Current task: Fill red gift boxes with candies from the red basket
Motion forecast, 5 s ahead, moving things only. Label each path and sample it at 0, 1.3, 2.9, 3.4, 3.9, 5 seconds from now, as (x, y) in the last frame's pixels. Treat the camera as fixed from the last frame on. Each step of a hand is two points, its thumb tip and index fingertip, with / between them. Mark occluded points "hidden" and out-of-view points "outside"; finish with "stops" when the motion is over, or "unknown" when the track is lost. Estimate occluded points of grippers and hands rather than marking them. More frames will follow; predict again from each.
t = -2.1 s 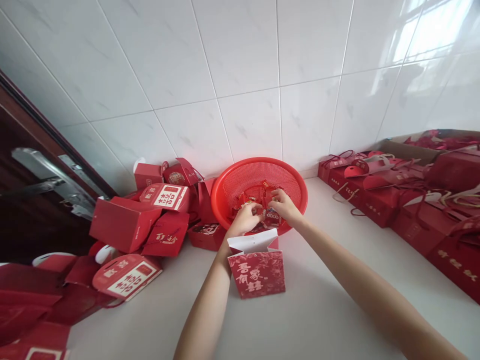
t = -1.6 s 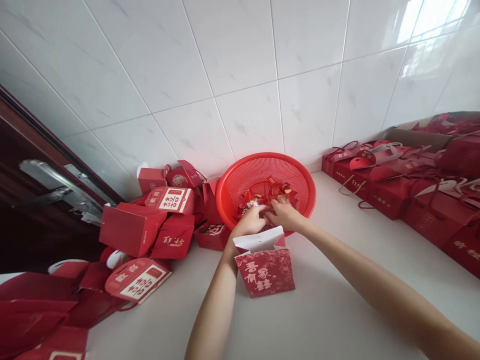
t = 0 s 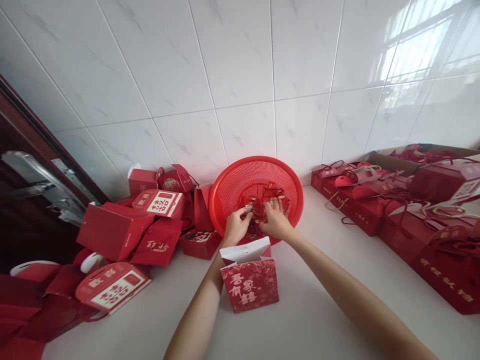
bunch of red wrapped candies: hidden hidden (270, 205) (275, 199) (275, 197) (296, 181)
left hand: (253, 215)/(254, 214) (253, 223)/(257, 216) (264, 228)/(261, 227) (255, 234)/(265, 213) unknown
right hand: (261, 225)/(262, 209) (266, 200)/(269, 201) (268, 211)/(270, 209) (270, 209)/(272, 206) (272, 201)/(276, 200) (291, 174)/(293, 177)

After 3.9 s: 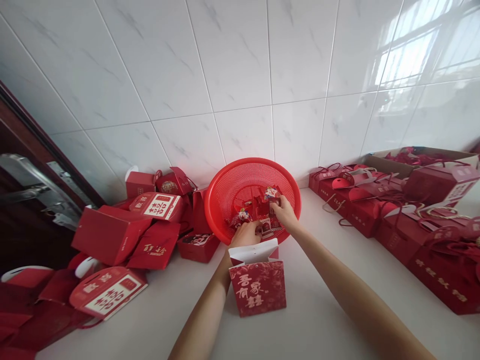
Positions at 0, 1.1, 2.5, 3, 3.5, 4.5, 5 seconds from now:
bunch of red wrapped candies: (273, 200) (293, 184) (286, 193) (287, 194) (286, 194) (292, 188) (291, 189)
right hand: (270, 204)/(274, 203) (288, 177)/(290, 180) (280, 188)/(282, 190) (282, 187)/(283, 187) (279, 185)/(280, 186) (285, 181)/(286, 183) (285, 182)/(286, 182)

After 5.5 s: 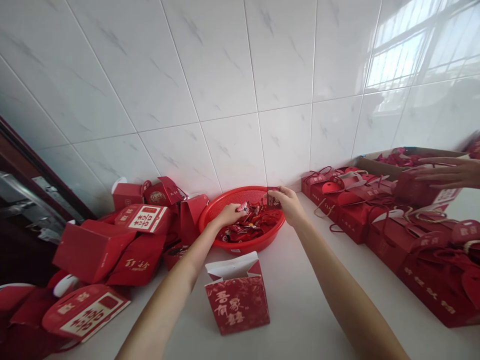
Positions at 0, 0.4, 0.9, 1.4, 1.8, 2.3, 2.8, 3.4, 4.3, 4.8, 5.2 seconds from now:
bunch of red wrapped candies: (274, 197) (266, 201) (266, 201) (266, 201) (266, 202) (268, 202) (267, 202) (268, 202) (255, 218) (246, 227) (244, 227)
left hand: (246, 215)/(247, 215) (255, 204)/(253, 198) (240, 224)/(247, 212) (238, 214)/(239, 216) (230, 220)/(232, 219) (234, 238)/(243, 233) (250, 227)/(259, 222) (253, 222)/(256, 224) (219, 257)/(228, 258) (234, 263)/(235, 261) (226, 262)/(231, 265)
right hand: (266, 192)/(269, 193) (258, 199)/(261, 199) (259, 197)/(262, 199) (258, 197)/(261, 199) (258, 197)/(262, 199) (260, 194)/(264, 197) (261, 194)/(264, 197) (261, 194)/(265, 198) (245, 216)/(249, 216) (237, 226)/(238, 229) (235, 227)/(238, 230)

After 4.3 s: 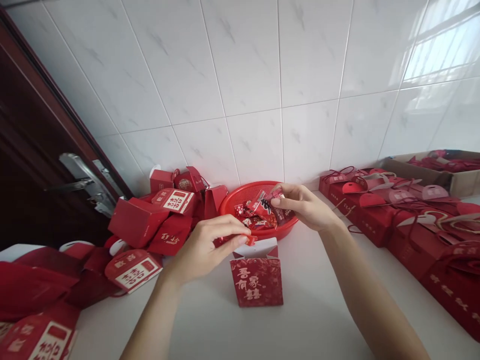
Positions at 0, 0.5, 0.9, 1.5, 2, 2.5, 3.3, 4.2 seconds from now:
red floral gift box with gold characters: (257, 279) (257, 279) (257, 279) (258, 276) (258, 269) (260, 272) (259, 273) (260, 265)
bunch of red wrapped candies: (280, 204) (272, 211) (270, 210) (266, 215) (264, 217) (259, 227) hidden hidden
left hand: (246, 235)/(253, 237) (256, 243)/(257, 241) (249, 241)/(253, 245) (245, 260)/(244, 266) (251, 239)/(257, 235) (257, 252)/(256, 235) (256, 259)/(257, 233) (241, 245)/(251, 229)
right hand: (272, 201)/(273, 203) (264, 209)/(264, 212) (263, 209)/(264, 213) (258, 211)/(259, 214) (256, 213)/(256, 215) (251, 226)/(250, 228) (251, 225)/(250, 225) (268, 234)/(267, 235)

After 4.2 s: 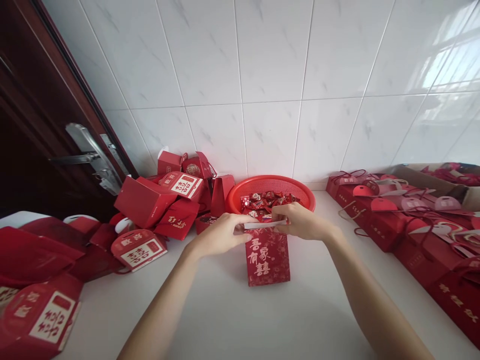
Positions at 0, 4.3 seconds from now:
red floral gift box with gold characters: (268, 256) (426, 193)
right hand: (278, 227)/(279, 227) (236, 292)/(228, 296)

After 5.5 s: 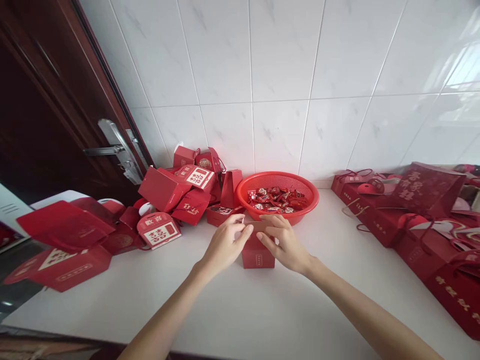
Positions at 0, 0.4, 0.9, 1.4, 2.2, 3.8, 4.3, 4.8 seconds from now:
left hand: (252, 226)/(249, 241) (241, 229)/(256, 223) (240, 229)/(245, 220) (250, 216)/(251, 215) (260, 198)/(264, 194) (260, 191)/(265, 189) (270, 193)/(274, 194) (277, 189)/(275, 190)
right hand: (259, 233)/(260, 242) (260, 247)/(253, 239) (269, 272)/(270, 274) (300, 244)/(294, 235) (283, 239)/(281, 242) (281, 243)/(279, 244) (280, 244)/(277, 244) (280, 238)/(278, 241)

